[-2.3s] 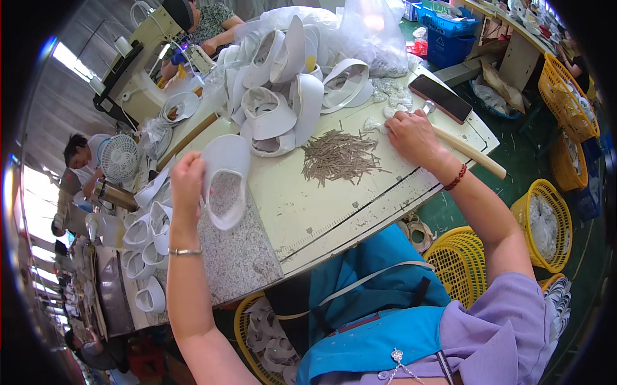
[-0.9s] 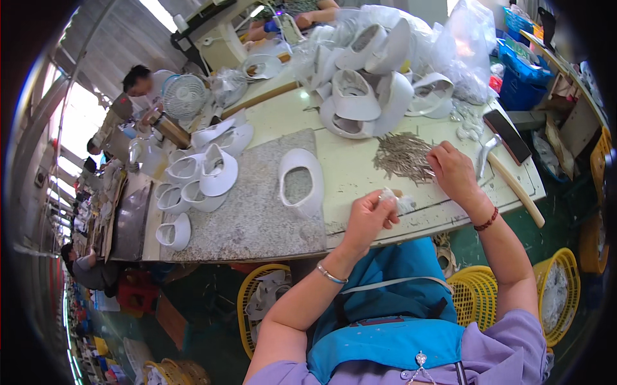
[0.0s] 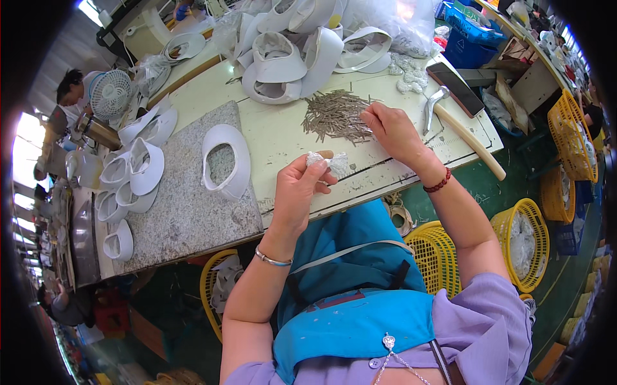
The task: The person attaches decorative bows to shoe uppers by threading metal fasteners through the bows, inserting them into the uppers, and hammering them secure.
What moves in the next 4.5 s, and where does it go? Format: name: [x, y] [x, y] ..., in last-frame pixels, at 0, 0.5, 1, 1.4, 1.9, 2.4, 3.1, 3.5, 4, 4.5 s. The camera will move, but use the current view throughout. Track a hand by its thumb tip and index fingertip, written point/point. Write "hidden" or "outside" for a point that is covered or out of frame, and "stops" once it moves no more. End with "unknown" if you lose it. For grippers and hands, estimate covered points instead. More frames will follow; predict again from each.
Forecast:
thin metal fastener: [364, 116] [354, 122] [332, 160] [332, 161] [333, 160] [332, 162] [334, 164] [335, 162] [334, 166] [331, 167]
right hand: [363, 115]/[369, 119] [356, 127]/[360, 130] [340, 161]/[346, 163] [341, 161]/[347, 164] [342, 161]/[349, 164] [339, 164]/[348, 168] [339, 163]/[349, 169] [342, 164]/[351, 169] [340, 166]/[350, 172] [336, 163]/[341, 172]

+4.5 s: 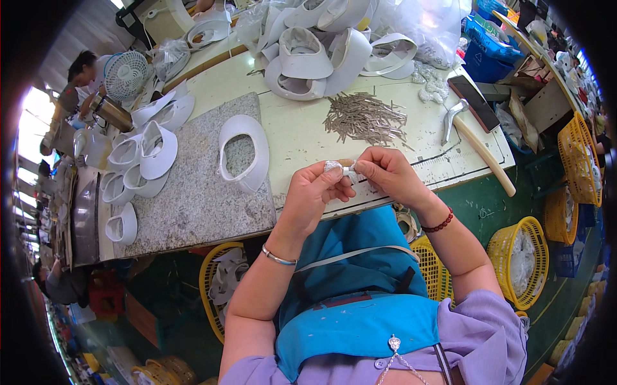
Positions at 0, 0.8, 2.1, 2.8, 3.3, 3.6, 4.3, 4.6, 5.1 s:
white shoe upper: [244, 153] [244, 153] [244, 153] [234, 128] [290, 147] [334, 177] [344, 182] [346, 187] [351, 187]
white lace bow: [344, 169] [340, 169] [347, 173] [362, 165] [339, 180] [335, 172] [361, 195] stops
left hand: [335, 169]/[347, 166] [332, 169]/[344, 163] [348, 176]/[349, 166] [282, 141]/[267, 122] [272, 136]/[277, 115] [306, 164]/[320, 151] [327, 178]/[324, 162] [326, 187]/[317, 164] [338, 204]/[340, 190]
right hand: [355, 165]/[359, 174] [345, 162]/[355, 169] [353, 183]/[366, 175] [363, 166]/[369, 156] [346, 185]/[350, 171] [344, 178]/[351, 170] [359, 210]/[366, 195] [351, 197]/[363, 182] [354, 206]/[358, 187]

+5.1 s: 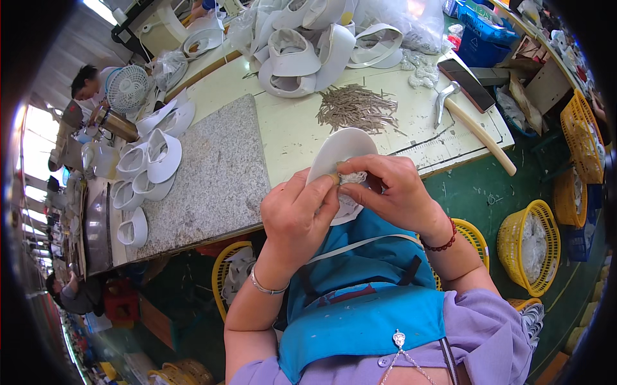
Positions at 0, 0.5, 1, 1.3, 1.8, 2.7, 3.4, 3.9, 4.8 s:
white shoe upper: [341, 173] [341, 178] [336, 180] [337, 180] [350, 175] [344, 179] [343, 180] [344, 183] [345, 186]
white lace bow: [349, 179] [350, 183] [344, 185] [344, 185] [358, 184] [343, 191] [345, 192] [348, 197] [356, 198]
left hand: [331, 191]/[331, 176] [334, 191]/[329, 179] [325, 194]/[323, 181] [327, 198]/[323, 183] [333, 206]/[331, 176] [332, 194]/[326, 166] [334, 192]/[333, 170] [336, 191]/[335, 171] [339, 199]/[341, 173]
right hand: [346, 191]/[348, 172] [349, 188]/[350, 175] [343, 186]/[354, 186] [347, 184]/[346, 173] [351, 192]/[352, 173] [358, 192]/[351, 183] [362, 195]/[348, 184] [359, 196]/[349, 187] [361, 187]/[358, 179]

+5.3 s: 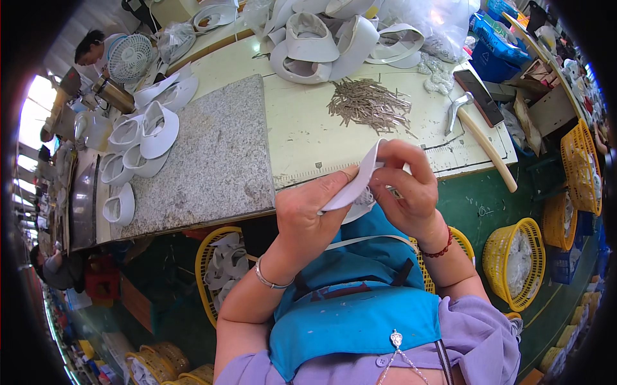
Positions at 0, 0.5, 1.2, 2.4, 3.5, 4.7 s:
white shoe upper: [356, 183] [360, 183] [333, 171] [215, 171] [206, 175] [208, 174]
white lace bow: [364, 196] [365, 183] hidden hidden hidden hidden
wooden-handled hammer: [478, 135] [478, 135] [478, 135] [308, 174] [286, 171] [280, 162]
left hand: [351, 194]/[354, 168] [354, 194]/[355, 167] [327, 182]/[332, 158] [257, 196]/[248, 180] [256, 196]/[249, 177] [259, 193]/[251, 175]
right hand: [373, 184]/[372, 173] [369, 182]/[376, 156] [389, 166]/[393, 139] [295, 160]/[301, 172] [286, 179]/[284, 171] [283, 172]/[282, 164]

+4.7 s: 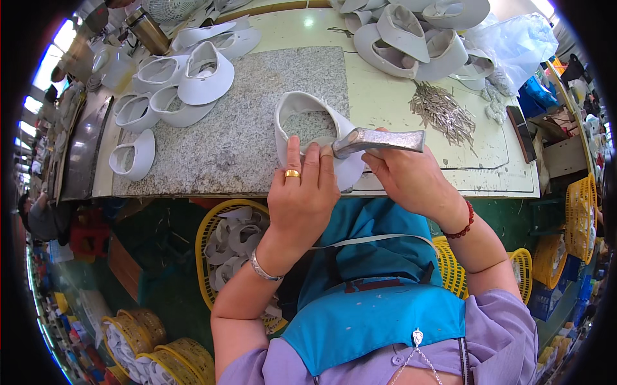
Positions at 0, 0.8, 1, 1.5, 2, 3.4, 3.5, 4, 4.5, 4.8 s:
white shoe upper: [317, 139] [313, 137] [314, 136] [254, 41] [243, 32] [201, 29] stops
wooden-handled hammer: [384, 148] [387, 146] [378, 141] [499, 152] [517, 179] [516, 174] stops
white shoe upper: hidden hidden hidden hidden outside outside [331, 22] [315, 124] [313, 118] [313, 118]
white lace bow: [495, 114] [495, 114] [495, 114] [495, 114] [495, 114] [495, 114] [495, 114] [491, 119] [456, 123] [410, 136]
left hand: [325, 173]/[323, 151] [324, 172]/[310, 139] [329, 170]/[318, 137] [248, 55]/[254, 34] [246, 34]/[239, 25] outside [336, 13]/[317, 27] [327, 109]/[306, 116] [440, 138]/[436, 132] [406, 121]/[409, 124]
right hand: [367, 158]/[364, 149] [369, 145]/[363, 136] [371, 151]/[365, 143] [484, 157]/[486, 143] [504, 167]/[508, 158] [497, 162]/[502, 153] [497, 162]/[502, 152] [491, 128]/[492, 122] [452, 134]/[458, 124] [432, 137]/[436, 131]

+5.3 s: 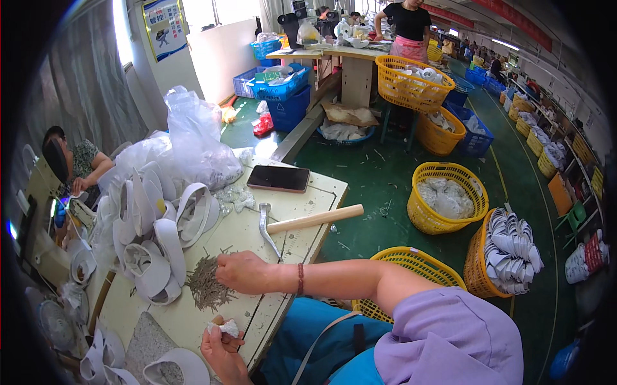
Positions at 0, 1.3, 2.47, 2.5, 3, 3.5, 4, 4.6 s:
left hand: [210, 327]/[217, 319] [219, 321]/[218, 310] [224, 328]/[226, 314] [225, 327]/[226, 313] [225, 329]/[228, 315] [233, 327]/[231, 314] [237, 329]/[231, 319] [228, 330]/[229, 320]
right hand: [226, 280]/[228, 278] [236, 310]/[237, 308] [238, 318]/[244, 319] [238, 317]/[244, 319] [238, 320]/[248, 319] [241, 318]/[249, 316] [239, 330]/[256, 319] [236, 327]/[248, 320]

